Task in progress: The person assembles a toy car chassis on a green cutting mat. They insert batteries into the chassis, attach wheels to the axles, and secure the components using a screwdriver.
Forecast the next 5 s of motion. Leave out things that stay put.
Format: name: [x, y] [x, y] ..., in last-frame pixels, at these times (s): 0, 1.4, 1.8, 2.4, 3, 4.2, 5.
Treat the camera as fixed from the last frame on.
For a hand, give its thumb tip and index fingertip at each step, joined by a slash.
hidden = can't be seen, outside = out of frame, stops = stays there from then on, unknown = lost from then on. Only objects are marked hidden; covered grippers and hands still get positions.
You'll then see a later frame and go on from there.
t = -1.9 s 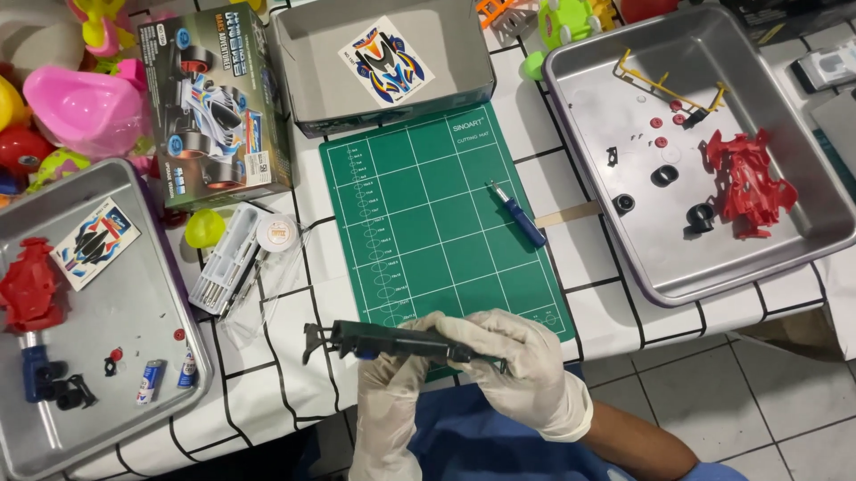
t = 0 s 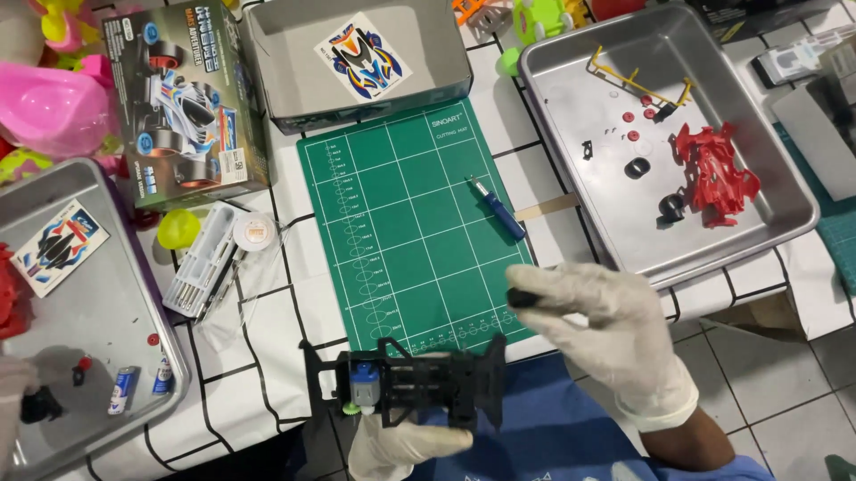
small black wheel: [522, 297] [468, 287] [469, 289] [475, 293] [471, 295] [459, 290] [465, 291]
right hand: [526, 319]/[525, 277] [476, 292]/[467, 277] [479, 296]/[469, 284] [483, 302]/[480, 287] [478, 309]/[471, 286] [445, 378]/[456, 281] [476, 297]/[465, 283]

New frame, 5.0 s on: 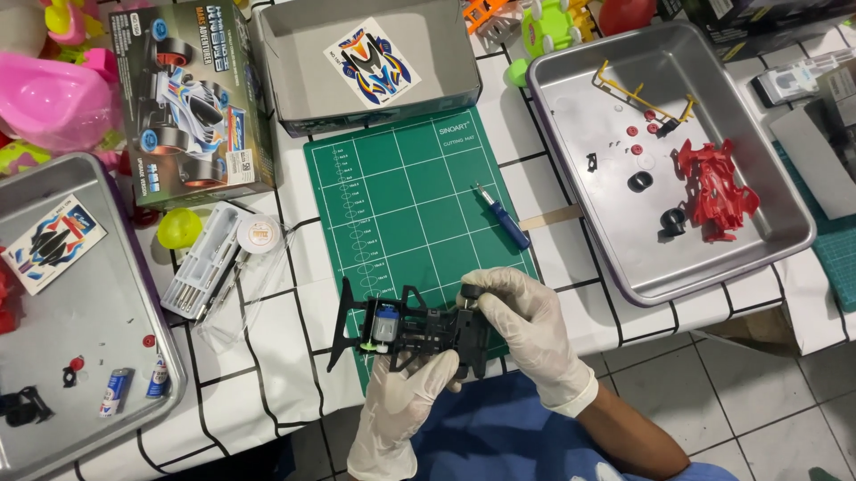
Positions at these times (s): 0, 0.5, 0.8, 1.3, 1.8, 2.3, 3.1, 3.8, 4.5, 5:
black toy car chassis: [413, 330] [413, 331] [412, 323] [407, 326] [407, 329] [408, 331] [405, 339] [405, 340] [402, 343] [401, 352]
small black wheel: [471, 290] [465, 289] [465, 288] [458, 287] [457, 292] [456, 300] [454, 308] [454, 308] [450, 310] [453, 318]
left hand: [426, 355]/[432, 352] [448, 355]/[444, 367] [444, 356]/[421, 333] [443, 348]/[431, 331] [437, 354]/[418, 328] [421, 349]/[412, 327] [430, 356]/[414, 326] [441, 362]/[421, 332] [438, 358]/[421, 324] [411, 359]/[428, 347]
right hand: [482, 296]/[470, 282] [474, 297]/[463, 282] [474, 301]/[464, 282] [448, 387]/[455, 277] [443, 371]/[454, 282] [441, 378]/[452, 288] [437, 374]/[447, 291] [439, 371]/[443, 289] [433, 367]/[436, 288] [432, 372]/[440, 297]

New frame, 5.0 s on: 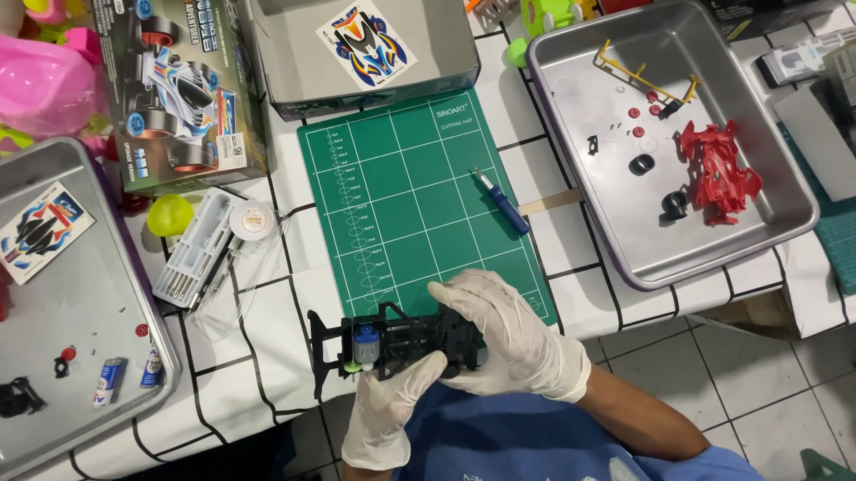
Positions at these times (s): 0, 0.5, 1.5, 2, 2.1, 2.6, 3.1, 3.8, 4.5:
black toy car chassis: [396, 345] [387, 333] [390, 328] [400, 344] [401, 346] [390, 331] [416, 286] [421, 274] [421, 274]
small black wheel: [448, 310] [436, 295] [439, 289] [448, 305] [451, 311] [433, 293] [441, 306] hidden hidden
black rubber tire: [674, 202] [674, 202] [674, 202] [674, 202] [674, 202] [674, 202] [674, 202] [674, 202] [750, 202]
black wheel hub: [666, 218] [666, 218] [666, 218] [666, 218] [666, 218] [666, 218] [690, 206] [732, 187] [787, 242]
left hand: [408, 351]/[425, 338] [364, 334]/[407, 327] [371, 337]/[433, 342] [444, 359]/[431, 330] [441, 365]/[424, 355] [423, 345]/[403, 323] [403, 298]/[378, 301] [588, 313]/[570, 255] [749, 218]/[778, 192]
right hand: [428, 364]/[435, 288] [426, 367]/[433, 276] [429, 374]/[440, 266] [445, 368]/[442, 292] [445, 372]/[439, 293] [467, 398]/[481, 265] [679, 211]/[687, 179] [729, 201]/[732, 174] [785, 246]/[820, 225]

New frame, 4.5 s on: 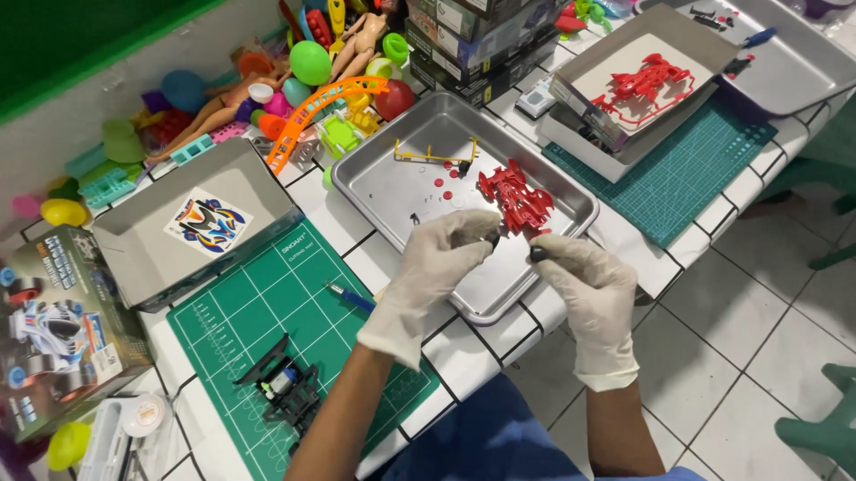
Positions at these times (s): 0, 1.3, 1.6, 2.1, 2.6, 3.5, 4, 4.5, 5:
black rubber tire: [494, 237] [373, 440] [374, 439] [367, 369] [441, 312] [479, 260] stops
black wheel hub: [536, 253] [381, 438] [380, 437] [367, 369] [441, 312] [479, 259] stops
black rubber tire: [457, 220] [457, 220] [457, 220] [457, 220] [457, 220] [459, 220] [458, 208] [389, 379] [391, 428]
black wheel hub: [463, 168] [463, 168] [463, 168] [463, 168] [463, 168] [463, 169] [481, 189] [377, 387] [364, 438]
left hand: [491, 252]/[502, 224] [380, 445]/[360, 432] [373, 446]/[358, 437] [356, 396]/[351, 389] outside/[315, 443] [447, 256]/[451, 239] [448, 225]/[448, 197] [378, 398]/[369, 375] [367, 446]/[358, 428]
right hand: [528, 260]/[541, 235] [369, 457]/[356, 419] [371, 449]/[364, 415] [387, 355]/[371, 345] [426, 329]/[426, 302] [466, 179]/[459, 168] [484, 198]/[474, 177] [372, 397]/[372, 379] [355, 463]/[341, 409]

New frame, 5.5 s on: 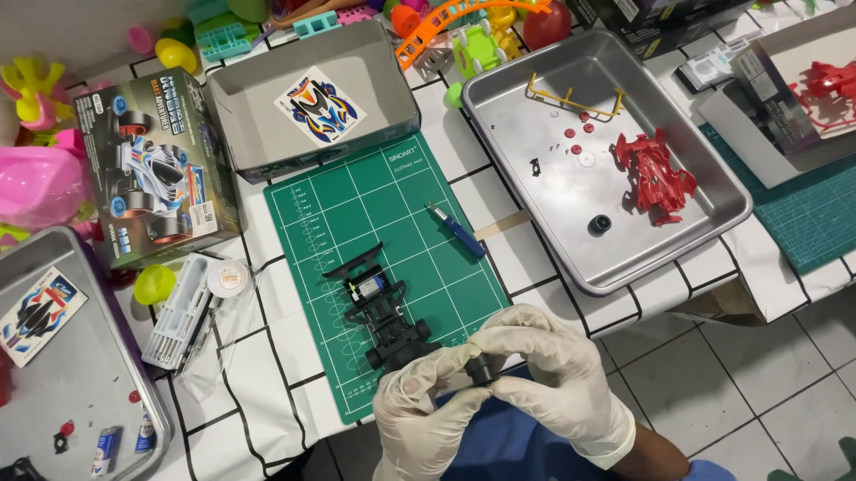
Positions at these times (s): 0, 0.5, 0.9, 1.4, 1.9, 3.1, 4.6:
black rubber tire: [480, 369] [478, 391] [479, 406] [444, 383] [450, 392] [458, 379] [450, 382]
black wheel hub: [486, 367] [479, 388] [475, 400] [439, 383] [438, 390] [449, 378] [438, 381]
left hand: [495, 388]/[472, 371] [488, 405]/[465, 380] [488, 417]/[463, 399] [463, 400]/[445, 393] [472, 407]/[442, 389] [481, 389]/[459, 374] [456, 401]/[435, 382]
right hand: [496, 385]/[483, 343] [485, 419]/[474, 364] [488, 424]/[476, 389] [462, 400]/[458, 370] [466, 401]/[458, 369] [481, 391]/[470, 363] [460, 394]/[455, 359]

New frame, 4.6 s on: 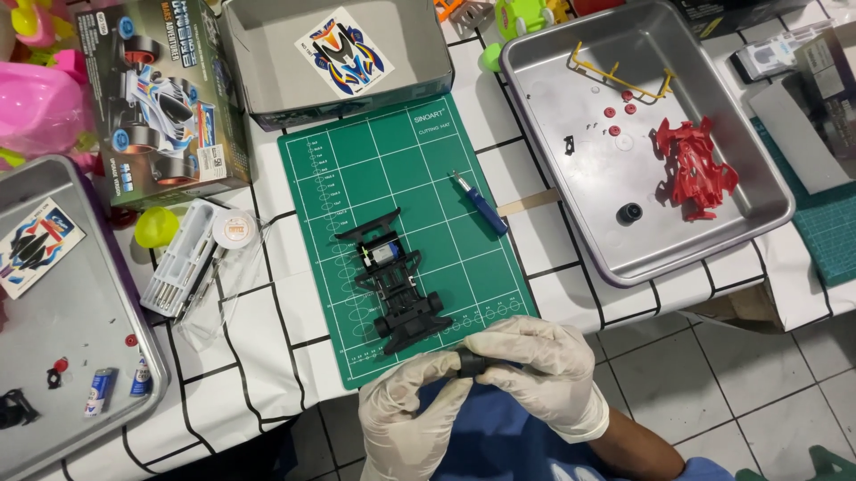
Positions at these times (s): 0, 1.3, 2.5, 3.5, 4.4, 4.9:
black rubber tire: [471, 362] [464, 358] [471, 376] [462, 367] [503, 292] [465, 266]
black wheel hub: [473, 362] [467, 358] [473, 376] [463, 367] [503, 292] [465, 266]
left hand: [468, 380]/[449, 359] [451, 385]/[437, 345] [478, 388]/[461, 357] [463, 381]/[448, 374] [418, 317]/[364, 276] [370, 232]/[346, 209]
right hand: [478, 375]/[476, 338] [470, 367]/[469, 342] [477, 391]/[470, 351] [486, 370]/[476, 327] [480, 289]/[465, 263] [465, 279]/[456, 243]

